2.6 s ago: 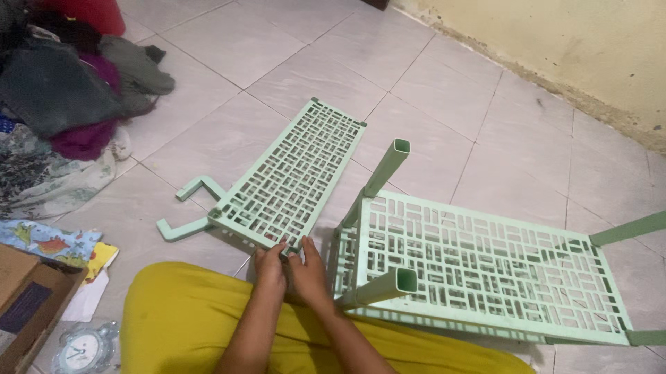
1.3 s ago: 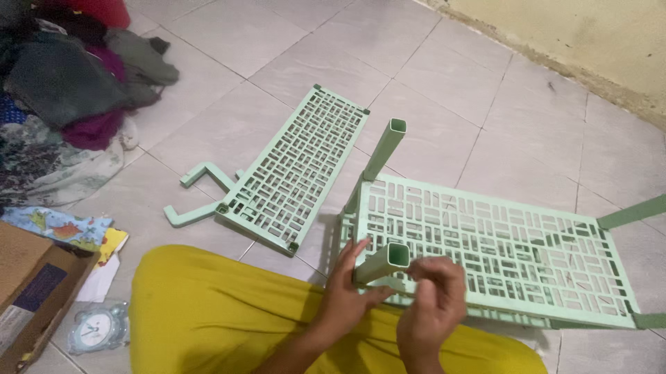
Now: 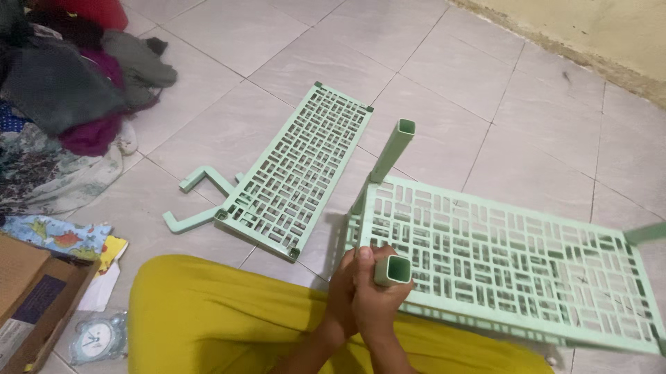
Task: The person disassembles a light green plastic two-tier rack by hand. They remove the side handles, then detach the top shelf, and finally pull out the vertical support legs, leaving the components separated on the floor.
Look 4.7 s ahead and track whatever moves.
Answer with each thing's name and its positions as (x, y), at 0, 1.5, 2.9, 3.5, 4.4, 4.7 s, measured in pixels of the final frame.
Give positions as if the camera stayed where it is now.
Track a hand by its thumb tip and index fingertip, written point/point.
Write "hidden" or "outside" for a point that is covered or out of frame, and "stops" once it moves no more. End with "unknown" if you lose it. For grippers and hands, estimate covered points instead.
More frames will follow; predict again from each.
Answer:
light green plastic tiered rack: (499, 265) (492, 266) (497, 264) (497, 264) (513, 267) (494, 244)
light green square plastic leg: (387, 271) (599, 218) (276, 213) (265, 214) (280, 217) (280, 217)
light green square plastic leg: (392, 152) (392, 152) (392, 152) (392, 152) (417, 142) (394, 140)
left hand: (386, 280)/(382, 261) (390, 270)/(386, 256) (250, 224)/(249, 215) (260, 227)/(260, 224) (399, 173)/(400, 156) (377, 170)/(376, 153)
right hand: (361, 251)/(363, 271) (557, 191)/(544, 225) (277, 219)/(291, 195) (288, 224)/(293, 203) (425, 279)/(457, 250) (445, 263)/(462, 239)

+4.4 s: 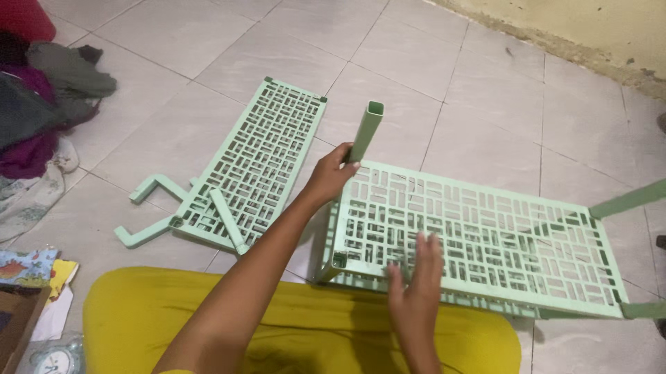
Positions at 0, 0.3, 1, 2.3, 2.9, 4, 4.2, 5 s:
light green plastic tiered rack: (473, 241) (454, 222) (414, 178) (403, 158) (400, 152) (405, 153) (402, 152) (424, 163)
light green square plastic leg: (365, 133) (341, 133) (299, 157) (386, 229) (383, 216) (394, 216) (387, 216) (405, 221)
left hand: (358, 165)/(358, 147) (336, 164)/(333, 146) (303, 187)/(296, 175) (379, 256)/(371, 229) (375, 241)/(369, 206) (374, 244)/(378, 222) (377, 244)/(382, 219) (381, 248)/(389, 221)
right hand: (392, 266)/(417, 234) (408, 247)/(422, 221) (417, 209)/(426, 186) (392, 252)/(381, 215) (356, 212)/(363, 218) (366, 206)/(368, 218) (363, 206)/(366, 216) (380, 208)/(380, 220)

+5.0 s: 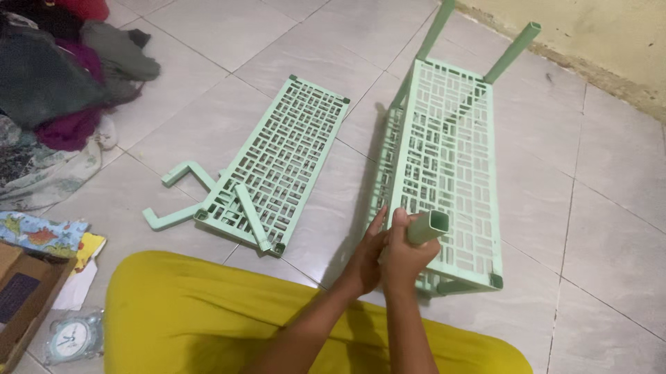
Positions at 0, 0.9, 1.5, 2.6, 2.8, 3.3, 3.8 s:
light green square plastic leg: (425, 230) (431, 233) (473, 249) (301, 237) (276, 239) (219, 213) (221, 210)
left hand: (394, 255)/(406, 229) (403, 259)/(411, 234) (410, 257)/(407, 240) (283, 214)/(292, 211) (273, 222)/(278, 216) (214, 207)/(213, 198) (217, 216)/(211, 209)
right hand: (399, 213)/(397, 226) (408, 216)/(409, 227) (446, 208)/(442, 219) (284, 242)/(293, 230) (262, 247)/(272, 236) (231, 244)/(245, 242) (230, 237)/(242, 231)

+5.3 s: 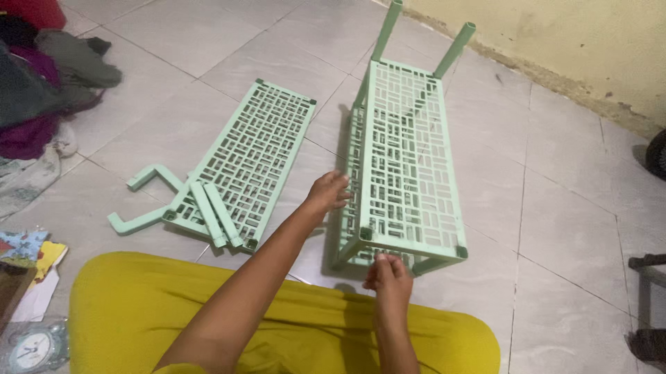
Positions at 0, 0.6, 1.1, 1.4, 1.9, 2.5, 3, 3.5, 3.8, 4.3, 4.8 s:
light green plastic tiered rack: (406, 158) (402, 155) (427, 167) (439, 177) (442, 179) (462, 208) (480, 221) (458, 224) (457, 222) stops
light green square plastic leg: (386, 31) (386, 31) (386, 31) (386, 31) (386, 31) (386, 31) (388, 245) (355, 233) (352, 227) (365, 220) (367, 220)
left hand: (345, 179)/(339, 173) (357, 170)/(374, 178) (416, 212)/(419, 216) (417, 227)/(425, 234) (363, 213)/(370, 211) (325, 212)/(303, 170) (367, 282)/(380, 238) (348, 255)/(350, 240) (347, 241)/(349, 216) (353, 238)/(353, 208) (355, 241)/(353, 211)
right hand: (382, 256)/(376, 261) (391, 246)/(384, 251) (472, 252)/(503, 242) (411, 206)/(425, 190) (400, 184)/(414, 172) (506, 228)/(500, 219) (380, 247)/(372, 230) (320, 235)/(331, 239) (322, 219)/(328, 229) (335, 213)/(342, 223) (335, 216)/(343, 229)

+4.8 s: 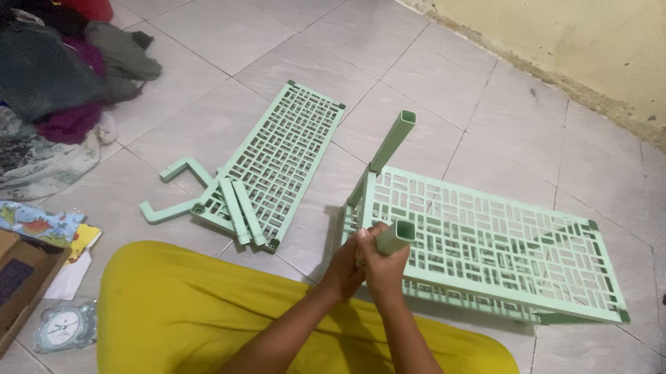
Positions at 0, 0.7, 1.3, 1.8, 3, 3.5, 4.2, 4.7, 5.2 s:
light green plastic tiered rack: (487, 244) (489, 242) (479, 248) (481, 245) (481, 245) (487, 240) (468, 205) (440, 178) (425, 165)
light green square plastic leg: (393, 239) (397, 242) (354, 184) (250, 205) (224, 195) stops
light green square plastic leg: (392, 141) (392, 141) (392, 141) (392, 141) (392, 141) (396, 129) (374, 136) (358, 151) (359, 174)
left hand: (380, 260)/(379, 228) (377, 257)/(374, 229) (356, 263)/(345, 226) (253, 221)/(262, 218) (341, 180)/(331, 160) (383, 167)/(376, 146) (367, 176)/(356, 158) (359, 192)/(347, 174) (359, 218)/(343, 191)
right hand: (361, 233)/(368, 246) (363, 234)/(373, 243) (336, 200)/(346, 177) (253, 228)/(260, 212) (382, 281)/(370, 284) (406, 278)/(394, 280) (433, 265)/(421, 271) (449, 256)/(439, 253) (470, 256)/(463, 247)

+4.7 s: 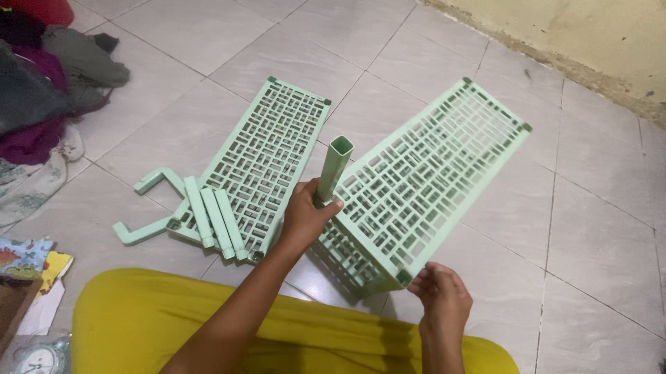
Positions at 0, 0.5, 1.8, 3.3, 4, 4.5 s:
light green plastic tiered rack: (429, 182) (412, 170) (411, 176) (411, 181) (407, 177) (407, 178)
light green square plastic leg: (333, 169) (335, 197) (391, 262) (395, 273) (387, 258) (384, 251)
left hand: (341, 205)/(329, 185) (342, 235)/(325, 204) (370, 272)/(373, 256) (368, 279)/(373, 242) (363, 270)/(362, 246) (366, 270)/(362, 249)
right hand: (440, 268)/(429, 265) (461, 269)/(454, 257) (362, 244)/(367, 260) (360, 253)/(369, 264) (354, 238)/(360, 248) (351, 236)/(358, 245)

